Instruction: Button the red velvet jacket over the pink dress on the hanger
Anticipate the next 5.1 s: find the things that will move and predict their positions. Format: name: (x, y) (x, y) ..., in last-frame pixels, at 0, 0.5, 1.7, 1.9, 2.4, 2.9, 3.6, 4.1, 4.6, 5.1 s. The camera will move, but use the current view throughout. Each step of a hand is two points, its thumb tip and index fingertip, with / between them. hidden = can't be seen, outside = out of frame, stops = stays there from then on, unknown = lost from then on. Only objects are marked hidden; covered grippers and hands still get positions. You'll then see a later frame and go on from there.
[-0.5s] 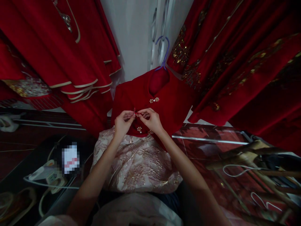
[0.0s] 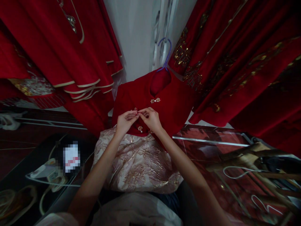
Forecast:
red velvet jacket: (153, 105) (153, 106) (153, 110) (154, 110) (153, 110) (153, 109) (154, 109) (155, 110) (155, 109) (159, 109)
left hand: (139, 117)/(137, 113) (137, 116)/(137, 114) (140, 134)/(141, 132) (140, 131)/(140, 130) (141, 133)/(140, 130) (138, 132)/(136, 127) (143, 133)/(140, 132) (136, 114)/(137, 110) (139, 112)/(138, 111) (150, 101)/(151, 100)
right hand: (140, 114)/(139, 113) (141, 115)/(140, 113) (147, 135)/(150, 133) (143, 131)/(145, 130) (143, 130)/(143, 130) (149, 127)/(150, 124) (145, 133)/(145, 130) (151, 133)/(151, 131) (151, 133)/(151, 130) (157, 133)/(156, 131)

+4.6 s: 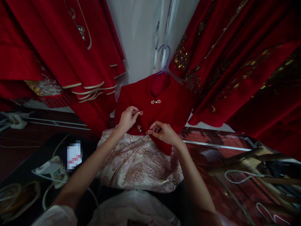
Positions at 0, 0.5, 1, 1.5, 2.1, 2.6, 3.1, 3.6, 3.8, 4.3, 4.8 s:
red velvet jacket: (155, 110) (158, 110) (157, 111) (158, 111) (161, 112) (158, 113) (155, 89) (158, 90) (159, 94) (156, 105) (119, 120)
pink brocade dress: (140, 161) (140, 161) (140, 161) (140, 161) (140, 161) (140, 161) (140, 161) (140, 161) (140, 161) (142, 149) (142, 150)
left hand: (139, 112)/(139, 111) (150, 102)/(151, 102) (141, 114)/(140, 113) (151, 107)/(153, 104) (158, 104)/(158, 103) (159, 104)/(160, 101) (140, 96)/(141, 98) (138, 90)/(138, 89) (134, 88)/(132, 88) (133, 88)/(131, 92) (127, 88)/(127, 90)
right hand: (151, 132)/(150, 130) (156, 132)/(155, 131) (158, 132)/(156, 130) (159, 135)/(157, 133) (162, 137)/(159, 134) (161, 111)/(161, 106) (164, 93)/(178, 92) (182, 86)/(189, 90) (182, 84)/(186, 93) (192, 83)/(188, 99) (199, 91)/(198, 94)

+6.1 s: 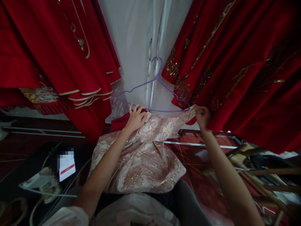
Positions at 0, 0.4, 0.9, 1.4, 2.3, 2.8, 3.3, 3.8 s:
pink brocade dress: (142, 154) (141, 154) (140, 154) (140, 154) (139, 150) (139, 150) (140, 148) (141, 146)
left hand: (147, 115)/(147, 116) (146, 115)/(147, 116) (145, 115)/(146, 116) (150, 116)/(151, 117) (122, 106)/(122, 106) (128, 101)/(128, 101) (130, 102)/(132, 105) (125, 103)/(127, 103)
right hand: (198, 108)/(198, 109) (202, 108)/(201, 109) (200, 108)/(201, 109) (183, 94)/(182, 96) (186, 91)/(187, 92) stops

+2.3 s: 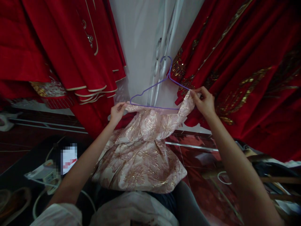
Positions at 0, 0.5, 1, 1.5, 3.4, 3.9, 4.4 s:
red velvet jacket: (125, 121) (125, 121) (125, 121) (125, 121) (139, 109) (145, 101) (155, 100)
pink brocade dress: (143, 149) (143, 149) (144, 147) (145, 145) (144, 163) stops
left hand: (127, 104)/(126, 104) (133, 100)/(133, 99) (135, 101)/(136, 104) (129, 101)/(131, 101) (146, 95)/(145, 95) (146, 97)/(145, 96) (148, 99)/(147, 98)
right hand: (192, 92)/(193, 93) (192, 92)/(192, 93) (192, 91)/(194, 92) (193, 91)/(194, 92) (158, 97)/(158, 96) (178, 93)/(182, 91) (191, 105)/(195, 105)

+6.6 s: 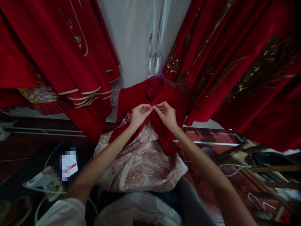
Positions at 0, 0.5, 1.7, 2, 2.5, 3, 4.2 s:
red velvet jacket: (153, 103) (153, 104) (152, 112) (152, 112) (152, 112) (152, 110) (151, 109)
left hand: (153, 109)/(151, 107) (152, 112)/(151, 109) (147, 116)/(157, 123) (142, 116)/(145, 118) (139, 118)/(139, 116) (133, 113)/(132, 113) (133, 119)/(131, 113)
right hand: (154, 107)/(156, 108) (154, 109)/(154, 106) (164, 122)/(160, 117) (162, 121)/(157, 119) (149, 125)/(153, 120) (142, 119)/(141, 116) (138, 115)/(136, 112)

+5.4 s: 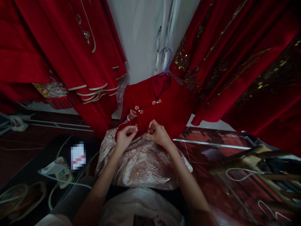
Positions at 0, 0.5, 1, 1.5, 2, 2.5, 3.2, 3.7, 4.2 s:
red velvet jacket: (156, 110) (156, 110) (156, 111) (156, 110) (156, 110) (156, 111) (158, 111) (159, 112) (161, 114)
left hand: (137, 130)/(137, 128) (139, 132)/(138, 128) (138, 131)/(139, 129) (138, 131)/(138, 128) (140, 130)/(138, 129) (139, 114)/(141, 109) (143, 111)/(144, 111) (149, 103)/(152, 101) (160, 106)/(159, 104)
right hand: (149, 134)/(150, 129) (142, 129)/(141, 128) (142, 129)/(140, 128) (146, 129)/(146, 126) (143, 130)/(142, 128) (148, 133)/(148, 131) (150, 131)/(149, 129) (157, 139)/(154, 138) (160, 138)/(157, 137)

